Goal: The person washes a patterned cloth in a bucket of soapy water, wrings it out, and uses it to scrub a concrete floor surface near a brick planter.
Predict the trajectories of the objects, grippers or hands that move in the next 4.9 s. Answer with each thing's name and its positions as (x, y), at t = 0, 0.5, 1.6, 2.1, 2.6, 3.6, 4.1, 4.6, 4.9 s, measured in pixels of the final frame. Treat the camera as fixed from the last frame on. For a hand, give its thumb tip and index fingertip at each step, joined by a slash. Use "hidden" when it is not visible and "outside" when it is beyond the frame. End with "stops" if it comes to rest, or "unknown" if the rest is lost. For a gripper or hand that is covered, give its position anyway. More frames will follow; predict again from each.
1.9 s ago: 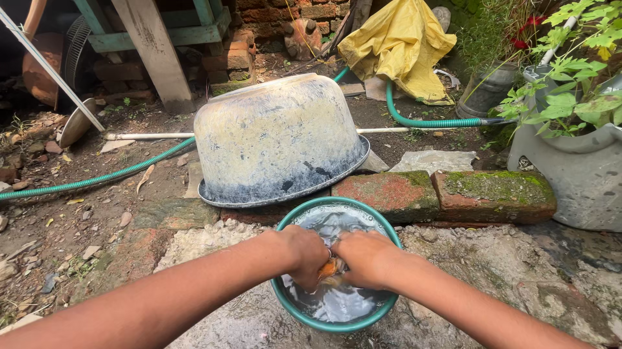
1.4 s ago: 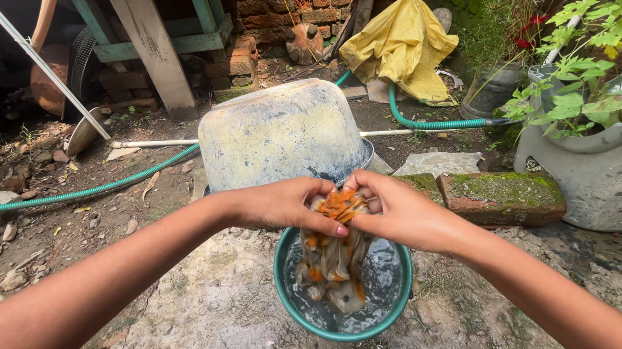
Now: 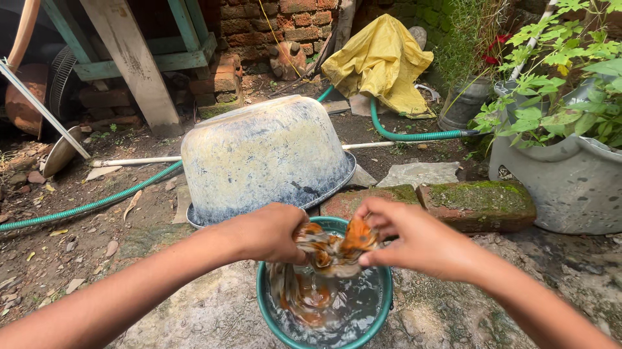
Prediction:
orange and white patterned cloth: (319, 260) (323, 260) (340, 241) (324, 248) (321, 260) (342, 275) (325, 278) (319, 280) (319, 267)
left hand: (303, 263)/(298, 240) (332, 245)/(338, 180) (337, 257)/(338, 223) (318, 255)/(330, 220) (330, 311)/(336, 238) (316, 283)/(341, 253) (327, 304)/(324, 298) (330, 304)/(316, 299) (309, 291)/(312, 234)
right hand: (361, 265)/(352, 224) (330, 262)/(330, 192) (371, 281)/(357, 222) (309, 284)/(304, 271) (337, 275)/(318, 230) (329, 303)/(324, 290) (338, 288)/(332, 267) (327, 268)/(326, 258) (330, 292)/(332, 259)

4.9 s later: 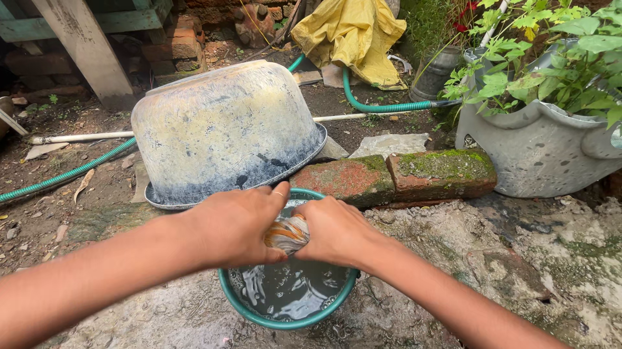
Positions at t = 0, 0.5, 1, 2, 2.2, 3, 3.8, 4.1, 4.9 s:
orange and white patterned cloth: (287, 235) (291, 238) (287, 258) (586, 162) outside (587, 192) (528, 221) (547, 241) (548, 250)
left hand: (276, 258)/(280, 201) (289, 266)/(274, 262) (302, 280)/(276, 275) (586, 178)/(545, 139) outside/(599, 146) (582, 204)/(545, 181) (504, 196)/(478, 202) (533, 198)/(517, 210) (540, 211)/(522, 217)
right hand: (298, 258)/(300, 225) (299, 261)/(305, 237) (290, 242)/(286, 227) (618, 143)/(583, 149) outside (620, 199)/outside (589, 177)/(587, 190) (590, 215)/(588, 222) (604, 265)/(603, 263)

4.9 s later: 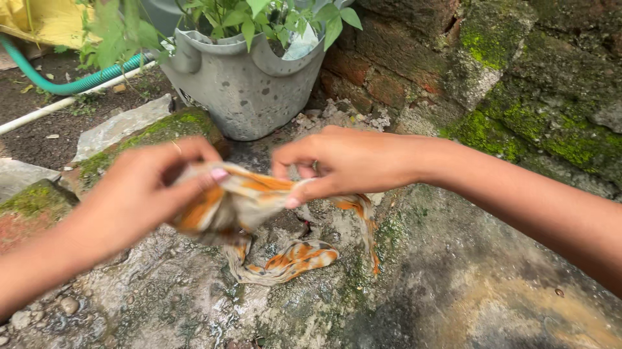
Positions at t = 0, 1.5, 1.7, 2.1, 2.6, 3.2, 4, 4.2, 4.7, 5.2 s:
orange and white patterned cloth: (243, 204) (241, 147) (227, 180) (210, 159) (209, 236) (209, 203) (222, 209) (191, 281) (269, 180) (255, 233)
left hand: (215, 165)/(214, 174) (162, 96)/(168, 98) (160, 130)/(162, 106) (181, 183)/(174, 163) (162, 277)/(160, 223) (147, 293)/(146, 235) (156, 309)/(159, 249) (158, 307)/(163, 248) (151, 309)/(160, 249) (194, 292)/(201, 233)
right hand: (285, 194)/(290, 188) (314, 115)/(308, 134) (313, 109)/(316, 123) (260, 111)/(252, 111) (220, 234)/(188, 233) (221, 227)/(181, 220) (239, 234)/(203, 230) (218, 312)/(185, 313) (294, 184)/(276, 180) (275, 233)/(258, 222)

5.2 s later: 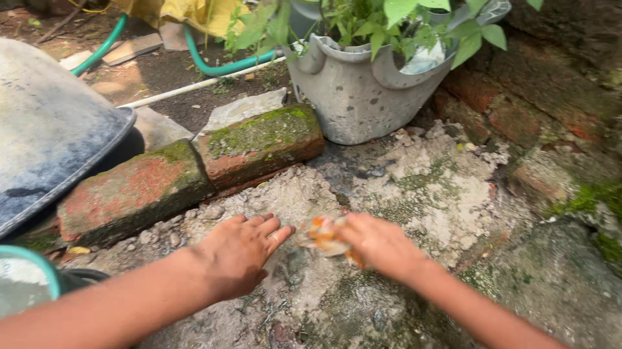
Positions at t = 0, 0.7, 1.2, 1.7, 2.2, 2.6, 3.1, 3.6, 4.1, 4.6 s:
orange and white patterned cloth: (330, 238) (379, 214) (418, 190) (465, 173) (386, 191) (415, 160) (430, 166) (363, 182) (392, 140) (415, 165)
left hand: (268, 274)/(287, 223) (336, 230)/(321, 198) (352, 209)/(337, 179) (350, 213)/(339, 179) (344, 212)/(337, 182) (345, 209)/(338, 178) (347, 211)/(330, 178) (339, 205)/(321, 174) (341, 212)/(327, 181) (339, 210)/(330, 181)
right hand: (350, 245)/(336, 229) (392, 239)/(379, 218) (413, 195)/(403, 186) (480, 167)/(480, 146) (394, 201)/(380, 194) (417, 170)/(407, 159) (452, 158)/(445, 144) (352, 197)/(334, 187) (405, 156)/(395, 144) (421, 167)/(407, 154)

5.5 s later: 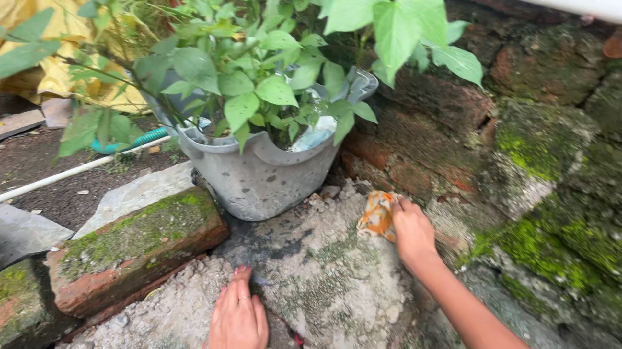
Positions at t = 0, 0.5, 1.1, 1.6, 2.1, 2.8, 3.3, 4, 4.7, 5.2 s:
orange and white patterned cloth: (380, 214) (308, 286) (321, 336) (390, 268) outside outside (379, 285) (369, 305) (391, 322) outside
left hand: (255, 298)/(245, 266) (254, 294)/(247, 265) (255, 294)/(246, 266) outside/(304, 319) outside/(287, 348) outside outside outside/(299, 337) outside/(351, 322) outside/(368, 321)
right hand: (400, 220)/(394, 205) (314, 317)/(292, 305) outside (409, 261)/(406, 246) outside outside (406, 285)/(386, 259) (392, 305)/(385, 294) (422, 341)/(395, 315) outside

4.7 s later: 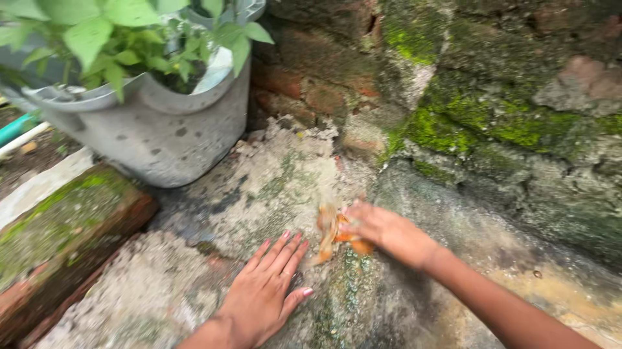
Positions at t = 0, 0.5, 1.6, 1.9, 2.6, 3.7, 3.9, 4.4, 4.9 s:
orange and white patterned cloth: (340, 231) (353, 279) (314, 322) outside hidden hidden hidden hidden hidden
left hand: (310, 288)/(304, 239) (325, 279)/(319, 234) (304, 337)/(303, 315) outside unknown
right hand: (368, 236)/(342, 224) (354, 316)/(333, 295) (332, 301)/(316, 278) outside/(215, 339) unknown

